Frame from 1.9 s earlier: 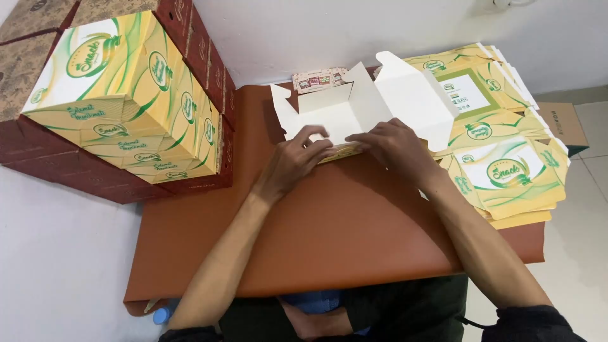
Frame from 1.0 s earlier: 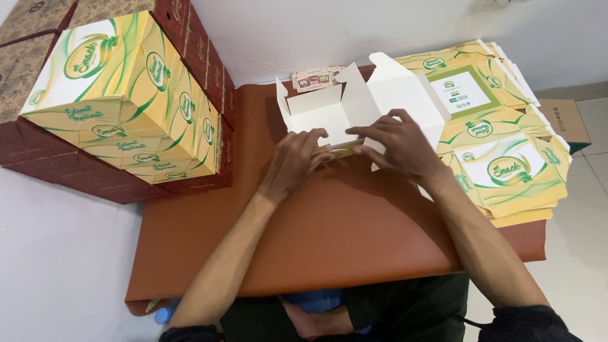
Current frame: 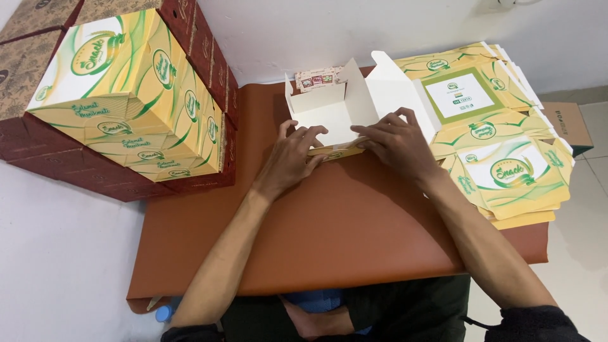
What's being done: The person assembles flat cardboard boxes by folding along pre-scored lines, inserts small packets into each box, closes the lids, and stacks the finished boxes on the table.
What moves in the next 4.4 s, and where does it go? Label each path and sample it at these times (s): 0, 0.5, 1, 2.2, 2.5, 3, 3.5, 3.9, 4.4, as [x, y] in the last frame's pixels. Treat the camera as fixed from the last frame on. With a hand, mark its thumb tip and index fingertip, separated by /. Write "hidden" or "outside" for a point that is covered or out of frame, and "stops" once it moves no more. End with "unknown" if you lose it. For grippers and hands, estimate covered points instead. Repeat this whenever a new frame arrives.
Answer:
yellow-green snack box: [333, 117] [332, 116] [332, 117] [327, 151] [330, 143] [332, 137] [322, 117] stops
left hand: [322, 158]/[327, 133] [323, 158]/[327, 130] [321, 158]/[328, 132] [294, 134]/[306, 127] [284, 135]/[306, 124] [316, 161]/[325, 145] [318, 156]/[321, 125] [321, 151]/[323, 123] [296, 132]/[323, 119]
right hand: [357, 143]/[357, 128] [356, 136]/[357, 127] [342, 147]/[347, 140] [359, 148]/[366, 156] [380, 131]/[373, 129] [373, 119]/[368, 113] [351, 153]/[353, 150] [346, 146]/[354, 138] [350, 136]/[358, 127]

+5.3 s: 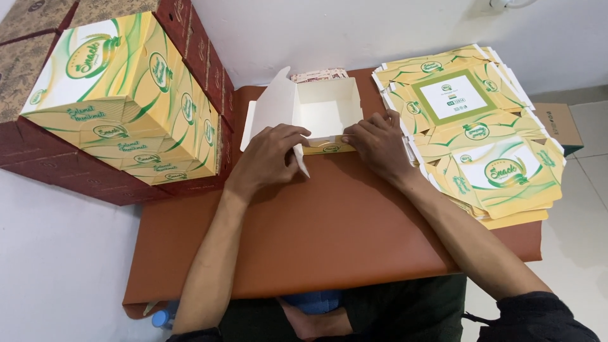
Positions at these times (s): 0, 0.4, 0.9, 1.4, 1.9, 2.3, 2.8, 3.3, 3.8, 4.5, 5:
yellow-green snack box: [318, 115] [316, 115] [316, 117] [324, 124] [333, 161] stops
small printed packet: hidden hidden hidden hidden hidden hidden hidden [315, 82] [319, 109] [327, 167] [327, 167]
left hand: [289, 154]/[305, 150] [307, 139]/[302, 141] [309, 143]/[307, 141] [310, 154]/[315, 153] [291, 161]/[293, 170] [280, 127]/[296, 126] [293, 104]/[295, 99] [304, 93]/[306, 88] [302, 80]/[301, 80] [324, 150]/[321, 144] [284, 135]/[287, 129]
right hand: [344, 136]/[346, 132] [344, 135]/[346, 136] [339, 142]/[343, 139] [330, 159]/[336, 153] [388, 130]/[372, 124] [363, 130]/[358, 126] [355, 142]/[355, 129] [361, 141]/[356, 131] stops

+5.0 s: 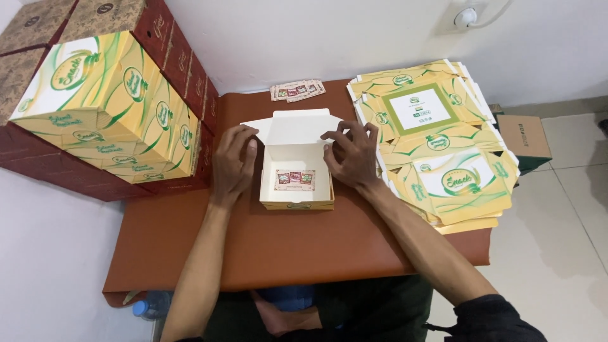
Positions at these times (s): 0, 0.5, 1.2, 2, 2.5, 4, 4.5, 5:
yellow-green snack box: [297, 165] [304, 162] [290, 151] [294, 147] [294, 149] [296, 150] [292, 145] [294, 144]
left hand: [253, 141]/[258, 135] [251, 131]/[255, 125] [253, 140]/[244, 119] [263, 154]/[263, 128] [274, 158]/[264, 132] [277, 168]/[269, 128] [273, 160]/[275, 137] [273, 164]/[282, 152]
right hand: [327, 144]/[324, 137] [343, 126]/[348, 113] [334, 132]/[335, 123] [328, 141]/[329, 121] [324, 148]/[319, 130] [334, 142]/[330, 131] [320, 166]/[310, 142] [313, 159]/[304, 153]

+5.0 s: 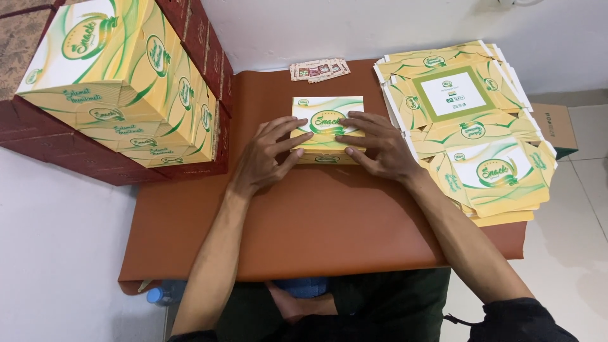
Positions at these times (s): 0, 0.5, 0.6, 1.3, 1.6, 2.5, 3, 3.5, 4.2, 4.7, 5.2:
yellow-green snack box: [328, 130] [327, 130] [327, 130] [323, 128] [322, 128] [127, 212] [123, 209] stops
flat snack box blank: [471, 129] [471, 129] [471, 129] [471, 129] [471, 129] [471, 129] [471, 129] [471, 129] [468, 129] [473, 112] [473, 55]
left hand: [303, 151]/[313, 138] [312, 160]/[317, 135] [313, 160]/[320, 138] [322, 173]/[298, 112] [325, 175]/[296, 120] [158, 236]/[71, 252] [194, 257]/[114, 268] [323, 151]/[319, 106] [329, 128]/[328, 118] [327, 130]/[325, 119] [328, 122]/[324, 102]
right hand: [346, 147]/[336, 139] [340, 154]/[336, 146] [339, 153]/[337, 147] [350, 142]/[336, 130] [350, 138]/[337, 124] [347, 146]/[336, 136] [382, 122]/[368, 118] [429, 119]/[433, 98] [395, 104]/[402, 96] [461, 52]/[460, 47] [557, 2]/[515, 5]

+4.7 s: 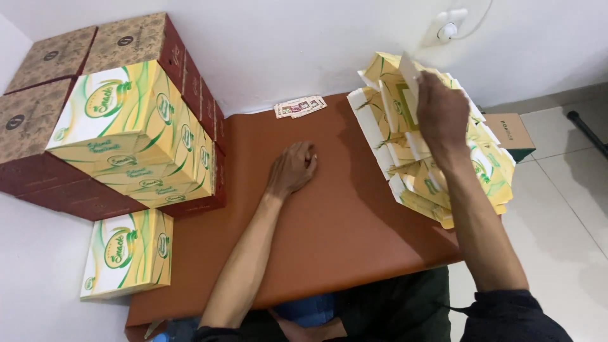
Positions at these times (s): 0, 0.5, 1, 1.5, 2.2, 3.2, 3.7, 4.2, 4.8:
flat snack box blank: [437, 128] [424, 83] [317, 143] [311, 168] [300, 154] [310, 158] stops
left hand: [314, 157]/[311, 148] [315, 150]/[309, 134] [226, 139]/[263, 119] [273, 147]/[260, 136] [259, 135]/[237, 126] [314, 192]/[304, 157] [313, 189]/[303, 155] [284, 161]/[277, 164] [278, 164]/[274, 170]
right hand: [415, 82]/[414, 78] [468, 43]/[442, 46] [380, 103]/[374, 103] [379, 156]/[388, 133] [342, 153]/[340, 138] [345, 148]/[350, 144] [355, 150]/[350, 144] [326, 187]/[321, 186] [320, 188]/[323, 183]

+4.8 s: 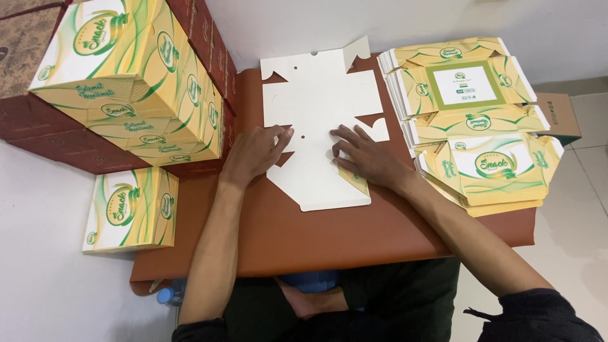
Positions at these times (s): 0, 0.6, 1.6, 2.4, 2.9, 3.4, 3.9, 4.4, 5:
left hand: [290, 130]/[285, 137] [298, 169]/[306, 147] [301, 199]/[310, 179] [319, 199]/[298, 184] [320, 202]/[305, 189] [325, 203]/[307, 188] [287, 131]/[262, 128] [278, 126]/[271, 116] [291, 138]/[293, 127]
right hand: [334, 161]/[337, 155] [331, 170]/[313, 158] [334, 168]/[317, 163] [350, 169]/[364, 167] [340, 198]/[356, 179] [330, 203]/[354, 179] [364, 129]/[378, 114] [353, 140]/[346, 140] [345, 147]/[327, 142]

